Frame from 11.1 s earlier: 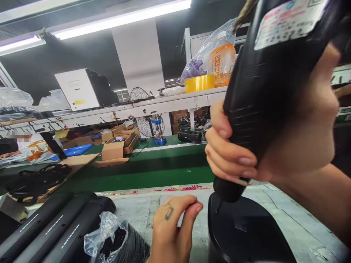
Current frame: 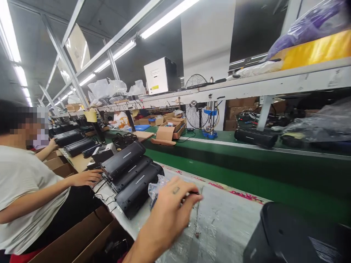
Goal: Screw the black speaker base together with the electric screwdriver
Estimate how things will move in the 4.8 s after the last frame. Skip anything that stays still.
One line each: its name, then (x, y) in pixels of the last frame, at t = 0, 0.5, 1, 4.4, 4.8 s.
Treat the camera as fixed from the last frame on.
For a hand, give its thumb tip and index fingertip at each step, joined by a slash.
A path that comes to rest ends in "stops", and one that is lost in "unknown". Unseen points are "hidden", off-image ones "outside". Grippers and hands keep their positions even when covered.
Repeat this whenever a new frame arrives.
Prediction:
left hand: (199, 193)/(200, 199) (313, 224)/(319, 234) (302, 208)/(279, 205) (282, 226)/(296, 238) (190, 185)/(190, 184)

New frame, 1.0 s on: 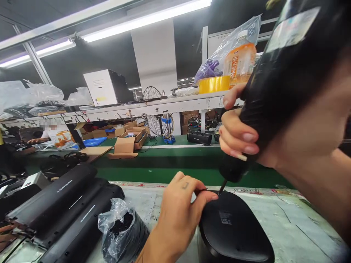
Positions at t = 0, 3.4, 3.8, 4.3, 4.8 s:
black electric screwdriver: (274, 84) (288, 83) (239, 102) (222, 106) (217, 101)
left hand: (216, 193)/(205, 195) (204, 214)/(210, 220) (143, 203)/(145, 201) (128, 223)/(131, 230) (127, 219)/(128, 224)
right hand: outside/(228, 106) (307, 10)/(244, 99) outside/(194, 117) (240, 63)/(188, 138) (253, 76)/(190, 142)

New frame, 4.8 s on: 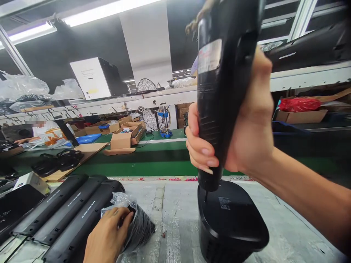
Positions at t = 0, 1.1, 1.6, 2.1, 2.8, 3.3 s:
black electric screwdriver: (222, 88) hidden hidden hidden (341, 67) (330, 79)
black speaker with base cover: (230, 223) (238, 224) (237, 221) (236, 228) (233, 217) (231, 218)
left hand: (129, 212)/(130, 217) (247, 219)/(237, 220) (260, 238)/(242, 228) (245, 259)/(238, 226) (250, 252)/(236, 203) (252, 257)/(236, 204)

